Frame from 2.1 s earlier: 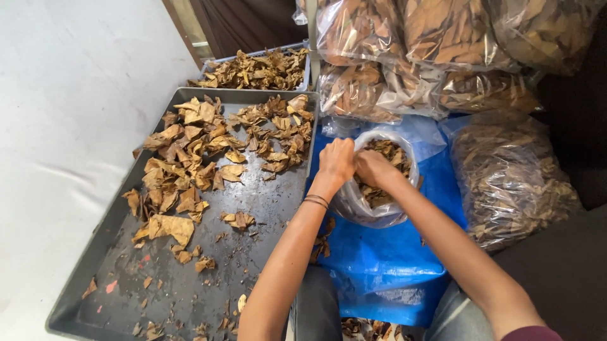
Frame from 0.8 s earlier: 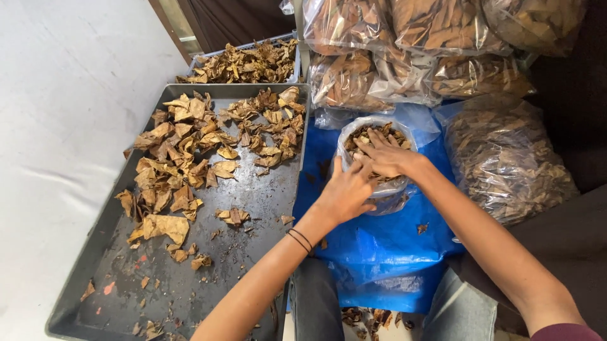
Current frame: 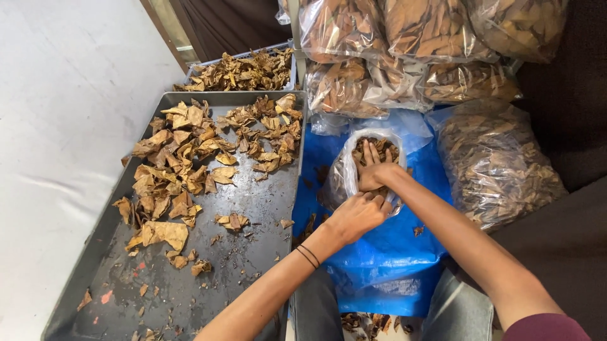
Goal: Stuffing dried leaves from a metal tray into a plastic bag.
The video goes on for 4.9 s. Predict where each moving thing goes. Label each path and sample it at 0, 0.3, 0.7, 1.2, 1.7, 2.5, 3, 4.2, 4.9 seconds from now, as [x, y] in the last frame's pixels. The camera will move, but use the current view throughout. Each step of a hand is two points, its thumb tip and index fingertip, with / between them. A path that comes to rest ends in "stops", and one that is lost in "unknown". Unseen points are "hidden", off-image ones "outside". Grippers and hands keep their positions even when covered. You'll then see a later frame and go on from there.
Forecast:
handful of dried leaves: [275, 154] [275, 154] [275, 154] [275, 154] [275, 154] [272, 158] [273, 148] [374, 154] [368, 171]
left hand: [370, 210]/[378, 211] [368, 215]/[376, 216] [362, 209]/[374, 206] [370, 212]/[367, 199] [362, 196]/[355, 188] [271, 173]/[266, 154] [273, 160]/[267, 149] [369, 174]/[361, 152] [359, 177]/[362, 166]
right hand: [357, 176]/[352, 154] [377, 162]/[361, 152] [353, 181]/[352, 154] [347, 165]/[350, 151] [353, 141]/[349, 139] [285, 164]/[282, 152] [285, 143]/[279, 143] [385, 153]/[372, 144] [382, 183]/[374, 175]

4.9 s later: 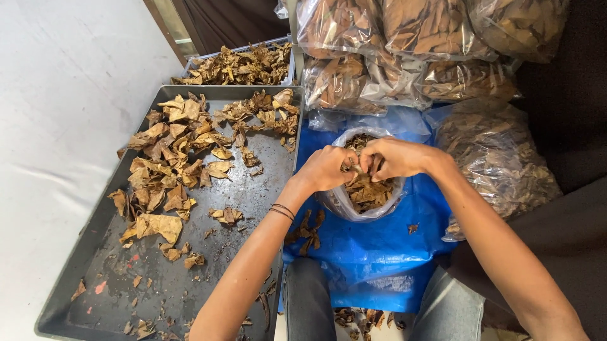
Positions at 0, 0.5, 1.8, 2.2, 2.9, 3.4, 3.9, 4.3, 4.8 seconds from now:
handful of dried leaves: [265, 127] [265, 127] [277, 136] [272, 140] [282, 111] [351, 123] [365, 134] [370, 137] [367, 140]
left hand: [354, 173]/[356, 162] [322, 153]/[326, 143] [267, 145]/[268, 136] [261, 147]/[261, 146] [277, 123]/[277, 118] [348, 125]/[349, 121] [352, 144]/[353, 131] [365, 140]/[363, 127] [359, 147]/[357, 142]
right hand: [376, 179]/[368, 172] [363, 151]/[358, 150] [290, 135]/[288, 135] [275, 152]/[273, 137] [289, 120]/[285, 107] [362, 126]/[355, 113] [383, 135]/[375, 121] [386, 139]/[379, 132] [379, 139]/[372, 136]

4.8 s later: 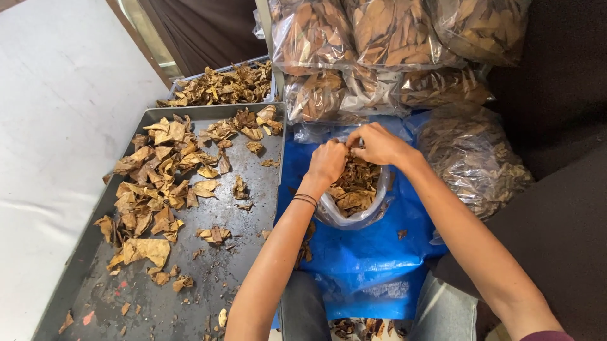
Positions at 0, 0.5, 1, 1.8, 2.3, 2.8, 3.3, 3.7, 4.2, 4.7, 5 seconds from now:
handful of dried leaves: [349, 152] [344, 156] [339, 166] hidden hidden hidden hidden hidden hidden hidden hidden
handful of dried leaves: [259, 120] [259, 120] [259, 120] [265, 132] [264, 134] [265, 135] [264, 132] [264, 116] [296, 115] [351, 159] [354, 177]
left hand: [342, 158]/[341, 154] [335, 161]/[341, 156] [278, 140]/[282, 128] [262, 149]/[258, 122] [260, 140]/[257, 134] [262, 146]/[260, 136] [261, 142]/[258, 135] [259, 125]/[250, 102] [289, 122]/[285, 104] [346, 172]/[350, 153] [340, 188]/[354, 162]
right hand: [357, 151]/[351, 148] [353, 148]/[350, 149] [309, 131]/[307, 125] [286, 136]/[276, 127] [277, 125]/[276, 128] [277, 132]/[272, 130] [275, 132]/[266, 122] [275, 120]/[265, 109] [310, 117]/[297, 103] [353, 171]/[344, 154] [358, 194]/[350, 170]

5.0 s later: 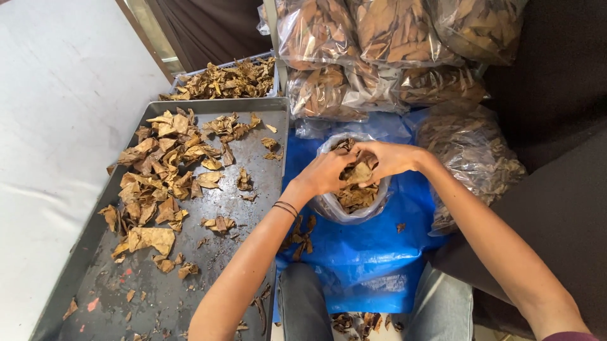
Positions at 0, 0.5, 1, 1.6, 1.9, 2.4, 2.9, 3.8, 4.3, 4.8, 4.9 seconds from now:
handful of dried leaves: [358, 170] [359, 170] [356, 165] [358, 167] [361, 169] [363, 175] [354, 189] [350, 181] hidden hidden hidden
handful of dried leaves with large yellow leaf: [151, 232] [151, 232] [151, 232] [151, 232] [151, 232] [151, 232] [151, 232] [151, 232] [151, 232] [171, 223] [169, 225]
left hand: [344, 180]/[357, 155] [348, 186]/[354, 163] [346, 170]/[350, 171] [348, 172]/[349, 171] [357, 177]/[348, 174] [349, 195]/[351, 186] [341, 194]/[344, 190] [333, 173]/[338, 171] [245, 179]/[249, 174] [155, 227]/[140, 215] [158, 236]/[138, 225]
right hand: [362, 185]/[353, 162] [362, 182]/[353, 158] [364, 179]/[357, 161] [370, 179]/[352, 141] [366, 177]/[364, 170] [376, 178]/[368, 172] [366, 198]/[365, 196] [359, 172]/[355, 170] [278, 170]/[273, 165] [195, 211]/[187, 184] [184, 219]/[180, 190]

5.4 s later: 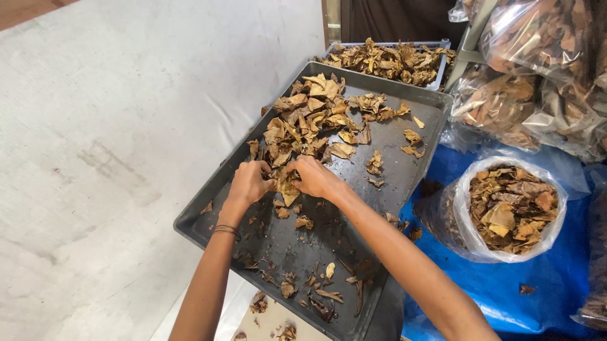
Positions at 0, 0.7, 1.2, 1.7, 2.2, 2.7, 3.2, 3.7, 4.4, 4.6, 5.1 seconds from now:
open clear plastic bag: [499, 209] [499, 209] [499, 209] [499, 209] [499, 209] [499, 209] [499, 209] [499, 209] [484, 214] [486, 213] [494, 214]
handful of dried leaves with large yellow leaf: [283, 181] [277, 184] [276, 187] [287, 180] [341, 158] [471, 151] [521, 180] [514, 192] [511, 208] [512, 209] hidden
left hand: [272, 182]/[268, 172] [265, 184]/[271, 171] [275, 193]/[280, 182] [283, 183]/[282, 173] [333, 159]/[330, 151] [454, 157]/[450, 143] [503, 187]/[507, 175] [490, 193]/[494, 185] [453, 184]/[452, 167] [455, 179]/[457, 168] [460, 175]/[466, 166]
right hand: [294, 182]/[288, 168] [286, 198]/[283, 177] [288, 196]/[285, 187] [291, 183]/[287, 176] [341, 158]/[333, 153] [467, 159]/[466, 149] [525, 191]/[521, 180] [528, 190]/[528, 179] [513, 203]/[508, 193] [526, 198]/[522, 192] [480, 213]/[481, 202]

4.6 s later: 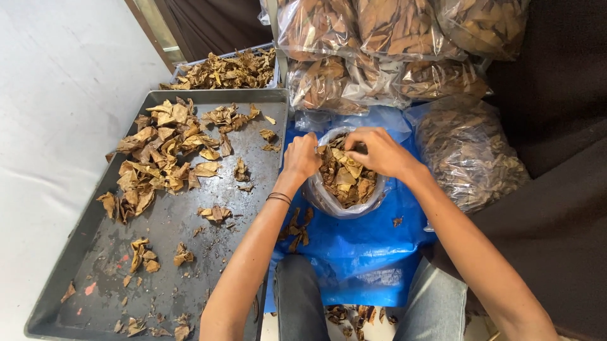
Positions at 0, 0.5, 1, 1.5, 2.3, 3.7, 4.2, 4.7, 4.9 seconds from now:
left hand: [315, 155]/[314, 146] [314, 151]/[316, 142] [319, 154]/[320, 142] [320, 152]/[313, 145] [323, 153]/[321, 150] [312, 148]/[308, 144] [240, 148]/[236, 146] [205, 170]/[200, 166] [203, 177]/[196, 168]
right hand: [350, 154]/[348, 150] [332, 178]/[334, 168] [328, 178]/[330, 169] [351, 130]/[356, 112] [338, 164]/[334, 154] [338, 134]/[335, 136] [291, 135]/[290, 134] [242, 174]/[244, 164] [246, 174]/[243, 168]

